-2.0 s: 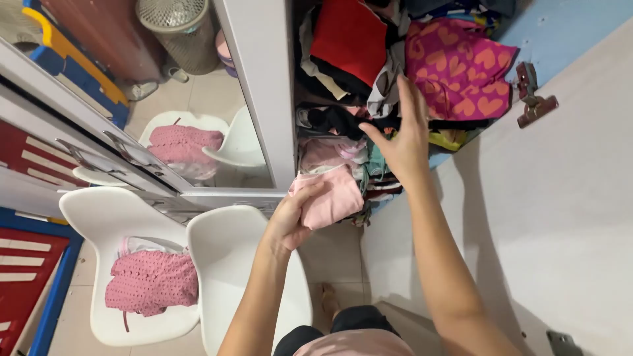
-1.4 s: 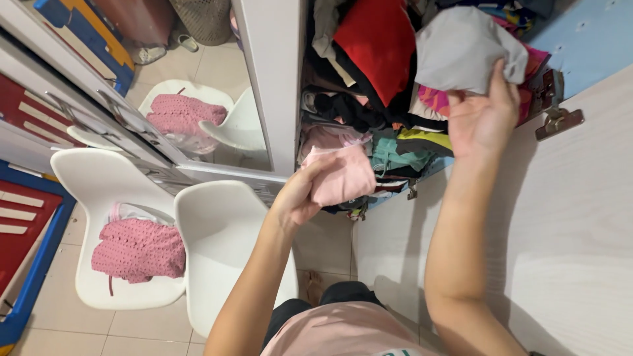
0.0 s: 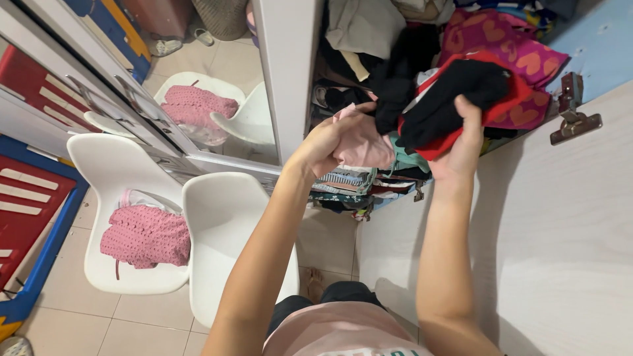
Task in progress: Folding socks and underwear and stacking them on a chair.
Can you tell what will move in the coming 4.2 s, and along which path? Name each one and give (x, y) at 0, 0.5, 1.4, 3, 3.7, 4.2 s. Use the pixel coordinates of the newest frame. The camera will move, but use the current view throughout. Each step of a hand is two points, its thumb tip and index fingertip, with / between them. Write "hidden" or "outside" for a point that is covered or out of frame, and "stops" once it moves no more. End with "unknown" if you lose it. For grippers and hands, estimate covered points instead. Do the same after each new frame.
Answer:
folded pink underwear: (363, 141) (362, 160) hidden hidden hidden hidden
light grey underwear: (429, 104) (396, 113) (428, 83) hidden (417, 161) hidden
folded red and black underwear: (460, 102) (376, 133) (392, 150) hidden hidden hidden
black boyshort underwear: (404, 74) (404, 74) (433, 59) (501, 143) (413, 144) (340, 154)
left hand: (359, 117)/(374, 106) (352, 88)/(387, 119) (379, 140)/(385, 106) unknown
right hand: (466, 99)/(450, 81) (373, 160)/(390, 111) (392, 87)/(449, 68) (510, 136)/(494, 121) (438, 162)/(429, 127) unknown

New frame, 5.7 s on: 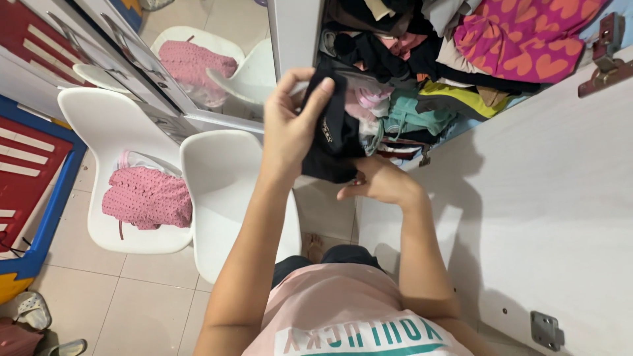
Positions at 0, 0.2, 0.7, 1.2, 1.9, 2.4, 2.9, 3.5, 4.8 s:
black boyshort underwear: (331, 127) (321, 139) (341, 150) (357, 161) (354, 161) (381, 171) (374, 170) (367, 164) (469, 131)
left hand: (326, 86)/(322, 83) (257, 67)/(244, 60) (223, 107)/(228, 102) (247, 142)/(269, 134) (256, 138)/(249, 133) (379, 140)/(367, 130) (378, 152)/(366, 122) (346, 143)/(340, 121) (436, 98)/(434, 75)
right hand: (341, 195)/(345, 170) (377, 163)/(380, 162) (458, 149)/(445, 143) (469, 147)/(463, 145) (471, 153)/(485, 148) (399, 145)/(408, 135) (385, 179)/(392, 129) (418, 152)/(415, 147) (520, 115)/(541, 89)

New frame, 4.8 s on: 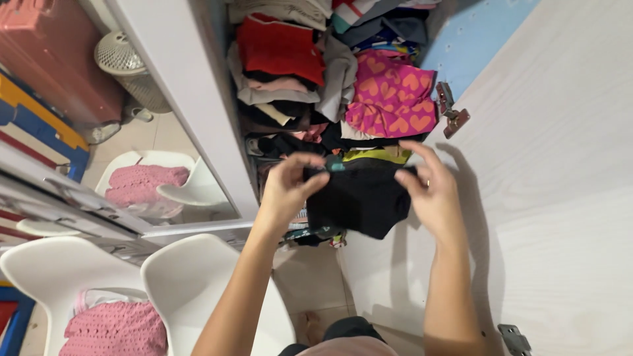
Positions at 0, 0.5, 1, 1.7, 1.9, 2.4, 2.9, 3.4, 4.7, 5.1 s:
light grey underwear: (338, 74) (338, 74) (338, 74) (328, 98) (355, 63) (353, 163) (329, 217) (318, 263) (301, 222) (314, 226)
black boyshort underwear: (358, 198) (378, 81) (382, 81) (390, 91) stops
left hand: (326, 176)/(320, 158) (351, 97)/(355, 71) (363, 111)/(357, 64) (292, 92)/(280, 57) (287, 94)/(277, 59) (322, 193)/(309, 156) (291, 263)/(274, 218) (293, 246)/(289, 238) (297, 242)/(290, 229) (261, 225)/(268, 227)
right hand: (396, 171)/(402, 148) (407, 87)/(407, 87) (401, 95)/(415, 75) (337, 100)/(329, 83) (360, 60)/(359, 56) (364, 142)/(343, 142) (340, 228)/(338, 213) (321, 265)/(314, 230) (299, 241)/(300, 204) (301, 219)/(310, 208)

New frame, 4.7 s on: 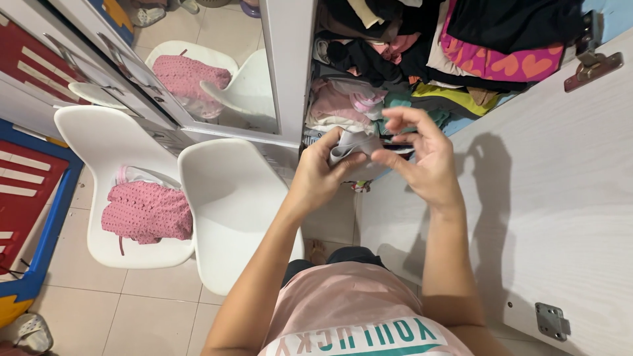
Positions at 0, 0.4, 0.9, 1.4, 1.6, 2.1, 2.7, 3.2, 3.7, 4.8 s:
light grey underwear: (354, 148) (366, 155) (328, 184) (349, 173) (375, 109) outside hidden hidden hidden hidden
pile of folded grey, black, cream and brown underwear: (364, 15) (364, 15) (364, 15) (364, 15) (364, 15) (364, 15) outside outside outside outside
left hand: (365, 158)/(358, 144) (323, 135)/(326, 141) (294, 145)/(333, 157) (351, 172)/(356, 163) (378, 95)/(377, 88) outside (355, 24)/outside (342, 42)/outside (353, 45)/(353, 6) (337, 54)/(325, 35)
right hand: (372, 155)/(384, 115) (372, 137)/(384, 127) (328, 214)/(333, 197) (361, 155)/(373, 127) (397, 100)/(419, 69) outside outside outside outside outside

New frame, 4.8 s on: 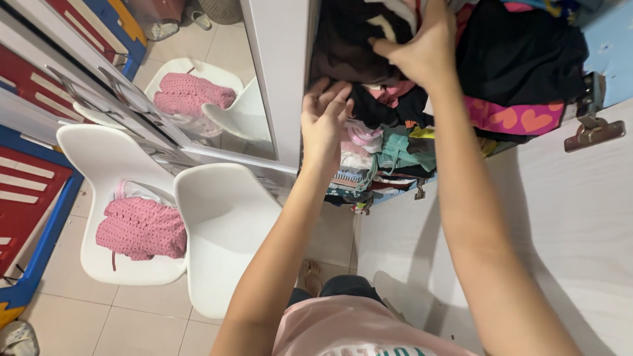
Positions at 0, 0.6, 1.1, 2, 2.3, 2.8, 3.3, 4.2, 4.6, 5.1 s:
folded pink underwear: hidden (442, 27) (289, 175) (235, 227) (255, 219) (264, 221) hidden hidden hidden hidden
light grey underwear: hidden (478, 26) (251, 218) (249, 215) (249, 214) (250, 214) (250, 214) (219, 219) stops
folded red and black underwear: hidden (462, 30) (242, 231) (237, 216) (259, 224) (266, 224) (236, 221) (225, 238) stops
pile of folded grey, black, cream and brown underwear: (364, 42) (394, 53) (241, 246) (231, 237) (243, 228) (248, 229) (226, 232) (228, 245) stops
left hand: (340, 99)/(328, 79) (357, 97)/(344, 61) (257, 256)/(263, 246) (228, 234)/(230, 232) (244, 236)/(236, 216) (250, 233)/(244, 229) (227, 231)/(232, 226) (235, 240)/(228, 245) (289, 196)/(290, 186) (342, 147)/(349, 135)
right hand: (375, 43)/outside (388, 74)/(446, 19) (261, 256)/(260, 216) (237, 241)/(249, 220) (249, 228)/(263, 226) (256, 228)/(266, 219) (232, 237)/(242, 213) (235, 239)/(231, 210) (298, 208)/(307, 182) (389, 99)/(395, 78)

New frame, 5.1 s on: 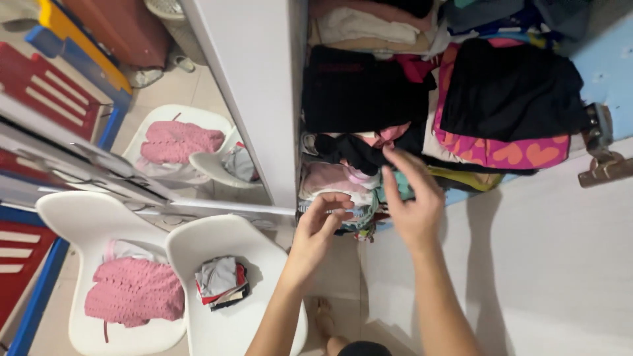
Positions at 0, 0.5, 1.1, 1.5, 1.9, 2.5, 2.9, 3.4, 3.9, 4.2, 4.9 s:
black underwear with red lettering: (361, 84) (361, 84) outside (506, 120) stops
folded black underwear: hidden hidden (352, 95) (352, 95) (353, 75) (322, 176) (305, 227) (304, 250) (297, 292) (282, 287) (240, 285)
folded white underwear: hidden hidden hidden hidden hidden hidden hidden (369, 234) (321, 258) (304, 276) (259, 247)
folded pale pink underwear: hidden hidden hidden hidden hidden (338, 95) (337, 85) (370, 174) (298, 271) (323, 266) (276, 276)
left hand: (337, 216)/(344, 202) (355, 211)/(363, 200) (368, 213)/(378, 198) (357, 216)/(366, 200) (341, 217)/(349, 201) (306, 198)/(308, 179) (275, 222)/(294, 200) (315, 255)/(317, 239) (291, 271)/(311, 252) (305, 280)/(308, 264) (266, 271)/(274, 254)
right hand: (383, 171)/(388, 150) (377, 106)/(380, 82) (591, 98)/(606, 58) (424, 116)/(430, 83) (352, 80)/(361, 62) (347, 147)/(343, 130) (346, 87)/(347, 81) (390, 187)/(384, 186) (322, 284)/(323, 270) (347, 263)/(337, 258) (318, 255)/(306, 232)

